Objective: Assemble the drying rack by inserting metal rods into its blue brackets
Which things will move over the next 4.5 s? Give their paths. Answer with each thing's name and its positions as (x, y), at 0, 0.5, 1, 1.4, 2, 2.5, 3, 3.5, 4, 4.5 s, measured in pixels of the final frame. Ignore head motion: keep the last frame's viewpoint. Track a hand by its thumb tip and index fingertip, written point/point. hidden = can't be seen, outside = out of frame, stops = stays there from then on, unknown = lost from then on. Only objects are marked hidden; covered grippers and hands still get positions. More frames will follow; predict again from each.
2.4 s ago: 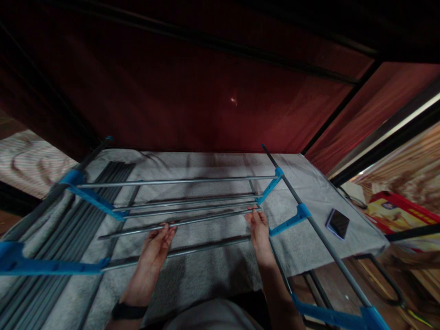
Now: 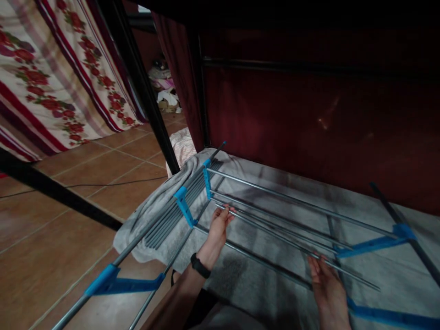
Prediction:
long grey metal rod: (269, 230) (271, 231) (268, 231) (265, 229) (264, 229) (264, 230) (262, 220) (283, 192) (273, 224) (268, 229)
left hand: (231, 208)/(228, 209) (222, 203)/(220, 204) (224, 203)/(222, 203) (230, 205)/(224, 201) (244, 219)/(239, 221) (255, 225)/(251, 224) (283, 231)/(280, 223) (280, 215)/(281, 196) (259, 227)/(280, 220) (251, 233)/(271, 228)
right hand: (320, 261)/(323, 264) (320, 261)/(323, 263) (320, 261)/(322, 260) (322, 259)/(322, 259) (305, 249)/(308, 250) (301, 246)/(304, 246) (295, 241)/(296, 241) (299, 248)/(298, 245) (323, 253)/(324, 250) (337, 257)/(338, 256)

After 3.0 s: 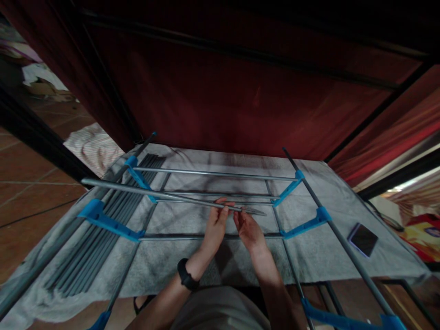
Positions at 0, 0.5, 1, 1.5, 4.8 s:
long grey metal rod: (212, 204) (218, 173) (221, 204) (220, 210) (219, 216)
left hand: (228, 207)/(226, 201) (219, 194)/(218, 177) (210, 212)/(226, 199) (206, 220)/(223, 208) (181, 219)/(189, 216)
right hand: (242, 211)/(243, 210) (245, 215)/(245, 213) (261, 211)/(262, 209) (270, 209)/(271, 209) (269, 215)/(270, 216)

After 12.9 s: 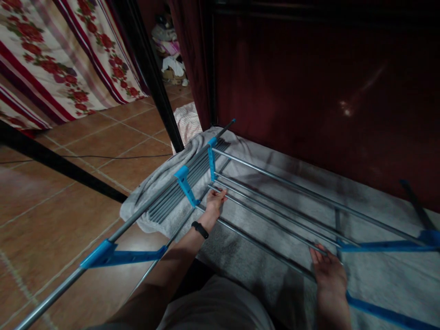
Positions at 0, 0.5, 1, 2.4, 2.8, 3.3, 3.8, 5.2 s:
left hand: (228, 190)/(221, 192) (227, 189)/(220, 192) (223, 188)/(220, 190) (212, 189)/(216, 188) (212, 189)/(215, 188) (213, 188)/(215, 188) (218, 188)/(217, 189) (226, 193)/(223, 189)
right hand: (327, 256)/(327, 250) (328, 250)/(328, 251) (342, 257)/(331, 250) (338, 253)/(336, 257) (334, 257)/(335, 258) (333, 260)/(339, 258) (326, 252)/(330, 250) (314, 244)/(318, 245)

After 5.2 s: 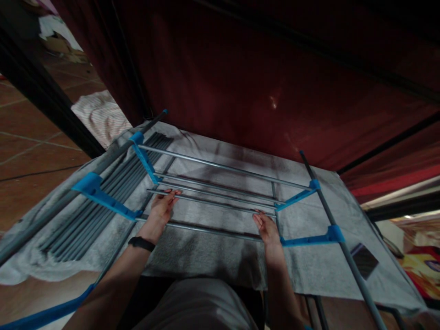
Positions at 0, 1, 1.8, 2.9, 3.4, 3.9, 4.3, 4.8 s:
long grey metal rod: (216, 204) (214, 203) (212, 204) (213, 205) (214, 207) (214, 205) (214, 199) (203, 184)
left hand: (174, 195)/(170, 192) (174, 194)/(171, 191) (182, 196)/(176, 195) (208, 203)/(202, 203) (212, 205)/(207, 205) (205, 198)/(203, 200) (213, 196)/(210, 195) (213, 191)/(212, 176)
right hand: (259, 215)/(262, 215) (271, 212)/(264, 212) (259, 214)/(261, 213) (232, 213)/(236, 212) (237, 215)/(241, 215) unknown

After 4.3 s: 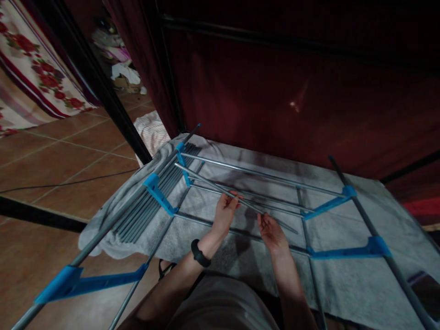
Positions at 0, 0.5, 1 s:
long grey metal rod: (239, 201) (233, 184) (258, 194)
left hand: (240, 197)/(237, 196) (242, 190)/(241, 177) (244, 202)/(264, 189)
right hand: (263, 216)/(268, 216) (257, 218)/(252, 220) (275, 217)/(273, 215)

